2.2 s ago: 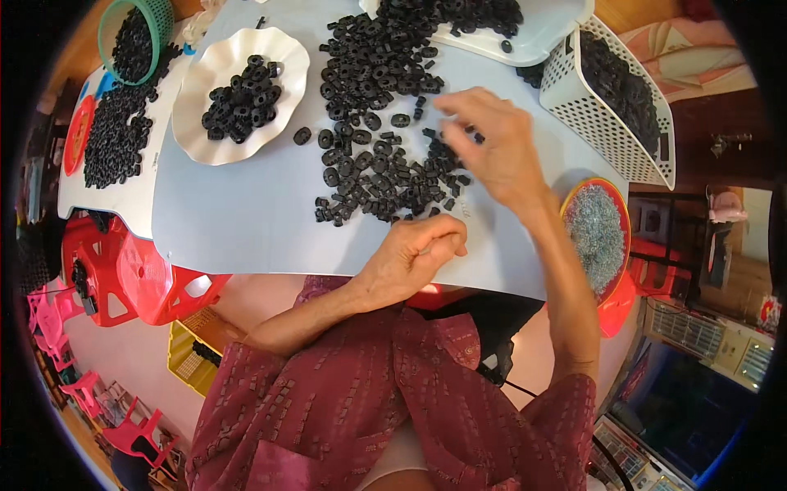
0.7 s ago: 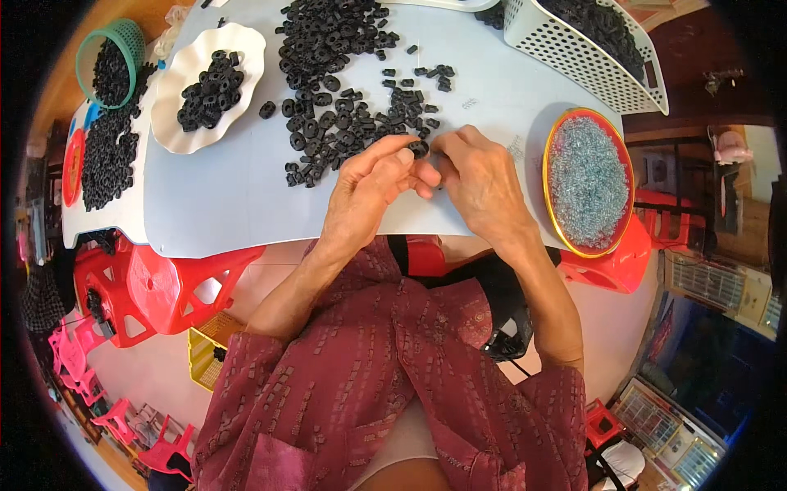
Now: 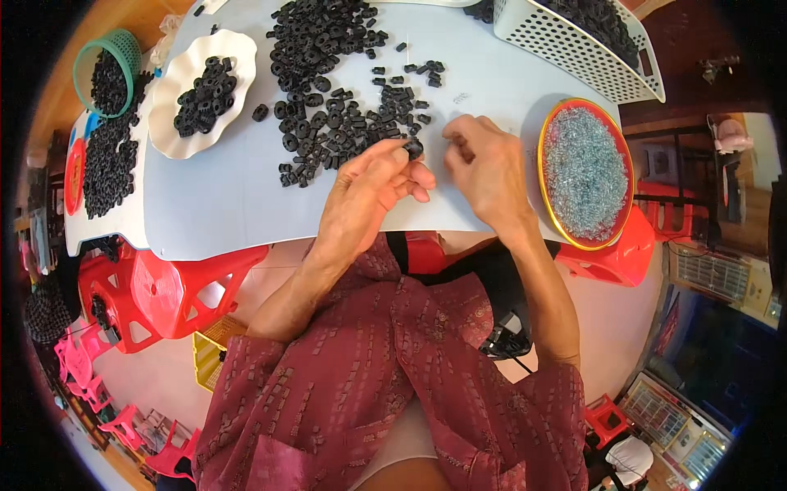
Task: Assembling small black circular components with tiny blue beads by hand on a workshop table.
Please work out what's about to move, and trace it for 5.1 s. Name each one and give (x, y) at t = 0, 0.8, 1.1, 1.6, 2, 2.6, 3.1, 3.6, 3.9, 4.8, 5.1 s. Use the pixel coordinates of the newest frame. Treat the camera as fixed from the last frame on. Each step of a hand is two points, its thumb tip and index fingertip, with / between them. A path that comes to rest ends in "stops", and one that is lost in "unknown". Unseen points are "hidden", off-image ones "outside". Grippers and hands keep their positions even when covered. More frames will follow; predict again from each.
black oval cord-lock housing: (413, 149) (431, 148) (432, 150) (436, 176) (411, 123) (432, 148) (439, 155) (442, 156) (444, 160) (442, 158) (455, 155)
small black plunger: hidden hidden hidden (424, 119) (432, 119) (448, 154) (450, 151) (453, 152) (455, 156) (452, 155) hidden
left hand: (394, 152)/(420, 152) (416, 152)/(439, 159) (420, 151)/(446, 159) (423, 180)/(443, 190) (402, 126)/(425, 138) (424, 152)/(437, 166) (436, 160)/(443, 168) (440, 162)/(441, 171) (438, 164)/(440, 173) (442, 165)/(446, 174) (451, 157)/(448, 172)
right hand: (452, 152)/(453, 136) (448, 145)/(450, 133) (445, 151)/(446, 139) (447, 128)/(446, 116) (445, 130)/(440, 117) (457, 158)/(453, 153) (458, 146)/(449, 143) (460, 150)/(454, 146) (462, 155)/(452, 150) (455, 158)/(447, 149) (466, 157)/(462, 149)

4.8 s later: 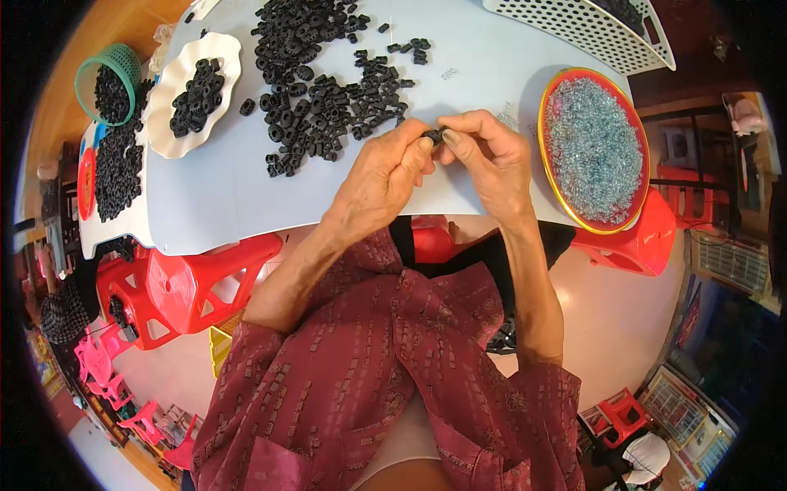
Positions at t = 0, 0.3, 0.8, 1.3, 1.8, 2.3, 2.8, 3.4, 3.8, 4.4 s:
black oval cord-lock housing: (432, 136) (445, 132) (437, 130) (444, 132) (458, 138) (449, 139) (451, 141) (545, 31) outside (435, 46)
left hand: (431, 143)/(438, 154) (440, 135)/(440, 151) (418, 126)/(440, 134) (424, 125)/(447, 141) (438, 127)/(453, 153) (428, 130)/(443, 155) (432, 131)/(445, 158) (391, 125)/(431, 157) (410, 138)/(437, 170) (419, 146)/(437, 173)
right hand: (446, 135)/(437, 127) (457, 134)/(452, 126) (442, 150)/(446, 117) (438, 148)/(451, 113) (446, 150)/(461, 120) (440, 149)/(453, 118) (442, 152)/(451, 121) (527, 39)/(537, 25) outside (446, 30)/(440, 21)

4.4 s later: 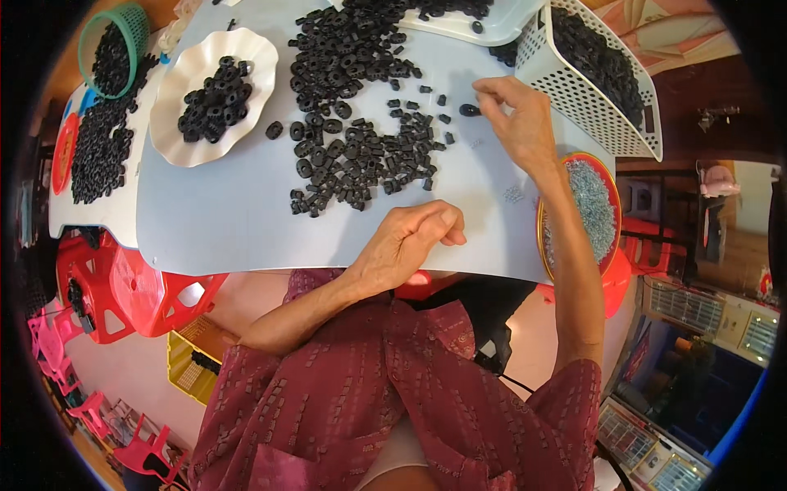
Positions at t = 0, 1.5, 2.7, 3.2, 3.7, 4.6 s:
black oval cord-lock housing: hidden (373, 109) (454, 197) (455, 197) (458, 202) (454, 205)
tiny metal spring: hidden hidden (476, 138) (467, 191) (471, 202) hidden
left hand: (448, 213)/(453, 234) (455, 224)/(458, 237) (443, 197)/(454, 190) (446, 200)/(457, 192) (451, 201)/(462, 201) (445, 206)/(457, 200)
right hand: (484, 98)/(480, 87) (382, 119)/(373, 99) (491, 145)/(488, 135) (486, 200)/(487, 188) (480, 211)/(479, 200) (478, 147)/(474, 138)

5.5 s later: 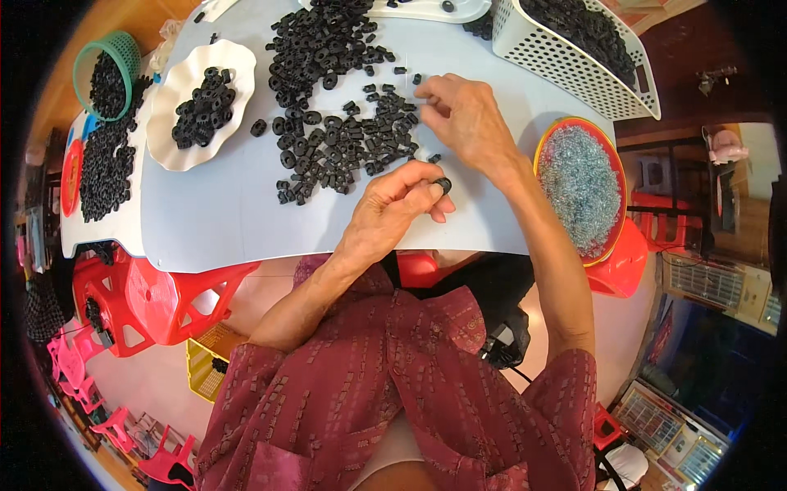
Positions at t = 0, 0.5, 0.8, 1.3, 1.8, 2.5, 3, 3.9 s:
black oval cord-lock housing: (441, 185) (439, 185) (438, 184) (438, 180) (440, 185) (444, 185) (465, 181) (448, 189)
small black plunger: (421, 101) (446, 136) (445, 150) (453, 171) (449, 179) (454, 183) (471, 179) hidden
left hand: (435, 189)/(446, 183) (430, 187)/(442, 181) (429, 187)/(440, 180) (428, 182)/(440, 173) (434, 188)/(445, 182) (447, 195)/(447, 186) (458, 178)/(464, 183) (439, 188)/(447, 191)
right hand: (430, 109)/(426, 96) (457, 145)/(459, 134) (453, 154)/(449, 139) (456, 174)/(451, 167) (457, 180)/(449, 171) (461, 188)/(458, 176) (475, 182)/(477, 171) (459, 186)/(455, 177)

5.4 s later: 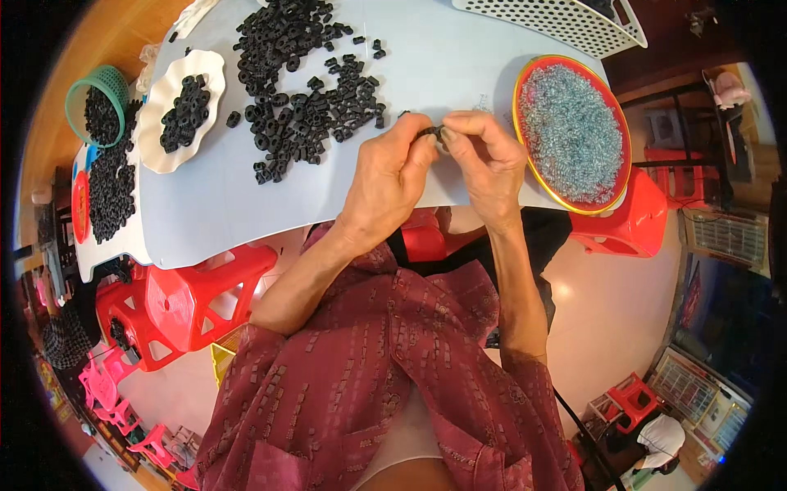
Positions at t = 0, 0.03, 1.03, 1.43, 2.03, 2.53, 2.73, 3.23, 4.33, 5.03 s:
black oval cord-lock housing: (432, 133) (432, 132) (433, 127) (436, 136) (435, 139) (494, 82) hidden hidden hidden hidden
left hand: (429, 139)/(433, 138) (431, 139)/(432, 137) (419, 124)/(432, 134) (425, 127)/(438, 149) (423, 125)/(437, 145) (401, 136)/(415, 162) (430, 158)/(444, 174) (382, 143)/(402, 144) (408, 164)/(419, 165) (405, 159)/(415, 162)
right hand: (448, 135)/(444, 127) (450, 134)/(446, 126) (423, 151)/(432, 110) (425, 148)/(433, 117) (422, 153)/(430, 119) (477, 91)/(486, 66) outside (418, 130)/(404, 116) (325, 98)/(317, 89) (345, 95)/(334, 87)

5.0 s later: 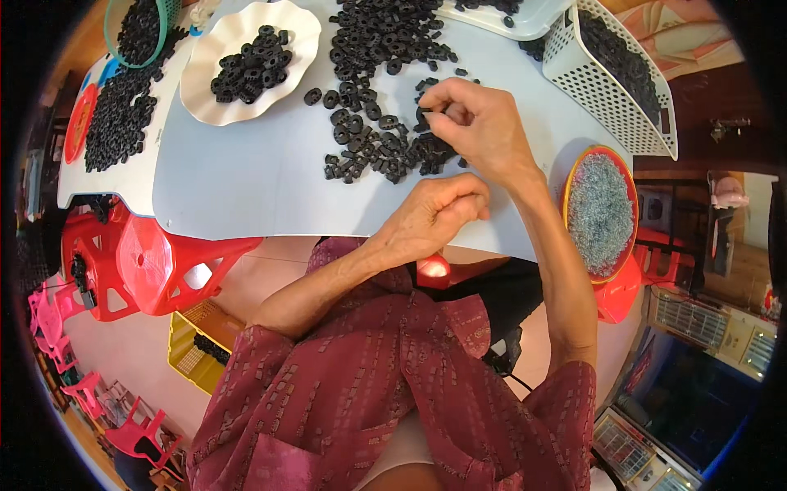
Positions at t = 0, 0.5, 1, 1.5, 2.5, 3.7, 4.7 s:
black oval cord-lock housing: (423, 114) (473, 171) (489, 184) (481, 185) (479, 179) (487, 189) (483, 186)
left hand: (476, 202)/(480, 207) (459, 163)/(471, 160) (476, 195)/(482, 182) (474, 183)/(484, 179) (469, 177)/(483, 174) (478, 188)/(491, 186) (476, 185)/(487, 180)
right hand: (437, 121)/(428, 108) (489, 181)/(493, 170) (491, 191)/(497, 182) (555, 173)/(552, 158) (529, 223)/(542, 194) (558, 185)/(561, 169) (539, 167)/(542, 161)

